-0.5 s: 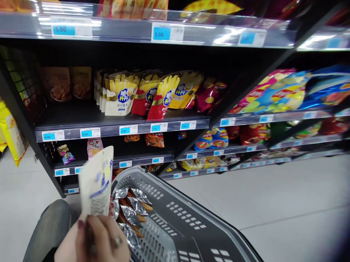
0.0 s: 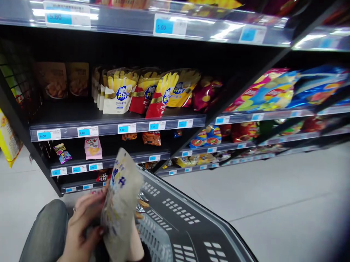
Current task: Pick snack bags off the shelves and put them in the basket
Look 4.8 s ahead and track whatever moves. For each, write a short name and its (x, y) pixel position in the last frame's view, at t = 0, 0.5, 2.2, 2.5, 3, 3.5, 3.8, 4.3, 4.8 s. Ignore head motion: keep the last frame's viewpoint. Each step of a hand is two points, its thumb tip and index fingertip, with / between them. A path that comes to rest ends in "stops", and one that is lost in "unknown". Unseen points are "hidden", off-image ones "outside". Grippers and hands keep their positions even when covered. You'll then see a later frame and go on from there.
white and yellow potato stick pouch: (120, 204) (100, 194) hidden (153, 212) (158, 232) (139, 228) (126, 213) (126, 217) hidden
left hand: (98, 229)/(98, 203) (87, 184)/(86, 179) (86, 219)/(89, 214) (63, 206)/(60, 195) (66, 208)/(62, 195) (67, 206)/(63, 194) unknown

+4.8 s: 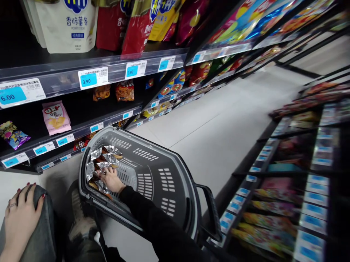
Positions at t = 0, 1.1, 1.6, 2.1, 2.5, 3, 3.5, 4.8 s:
white and yellow potato stick pouch: (71, 16) (64, 19) (48, 12) (72, 98) (67, 172) (19, 190) (35, 206) (71, 170)
right hand: (101, 177)/(99, 174) (29, 12)/outside (59, 3)/outside (75, 83)/(72, 71) (73, 191)/(65, 174) outside unknown

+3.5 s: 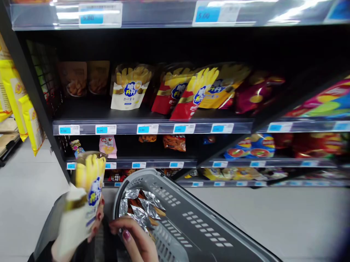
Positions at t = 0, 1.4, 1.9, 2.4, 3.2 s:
white and yellow potato stick pouch: (83, 201) (113, 189) (106, 197) (94, 195) (172, 205)
left hand: (92, 185)/(97, 201) (99, 201)/(99, 180) unknown

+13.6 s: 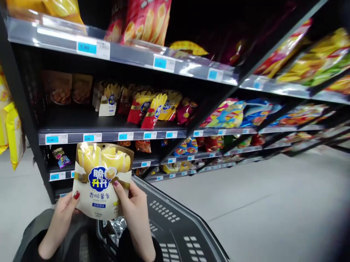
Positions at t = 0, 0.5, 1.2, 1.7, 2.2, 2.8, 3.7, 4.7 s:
white and yellow potato stick pouch: (102, 180) (111, 202) (97, 180) (96, 196) (115, 184) (139, 219) (162, 214) (137, 228)
left hand: (80, 190)/(88, 192) (100, 208)/(112, 213) (95, 198)/(86, 184) (95, 199)/(106, 206) (97, 211)/(100, 222) (89, 216)/(90, 213) (127, 205)/(127, 203) unknown
right hand: (114, 179)/(110, 178) (111, 174)/(104, 183) (109, 186)/(107, 178) (112, 190)/(105, 174) (124, 188)/(123, 184) (145, 219)/(145, 220) (163, 228)/(165, 218) (134, 245)/(128, 238)

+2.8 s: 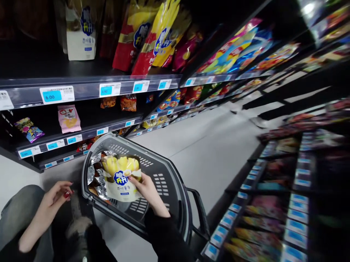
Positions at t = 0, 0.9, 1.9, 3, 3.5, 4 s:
white and yellow potato stick pouch: (121, 178) (144, 175) (115, 190) hidden hidden hidden
white and yellow potato stick pouch: (83, 28) (83, 28) (83, 28) (83, 28) (74, 36) (83, 121)
left hand: (68, 191)/(71, 186) (109, 169)/(109, 167) unknown
right hand: (127, 176)/(127, 175) (144, 183)/(147, 173) (117, 194)/(112, 190) unknown

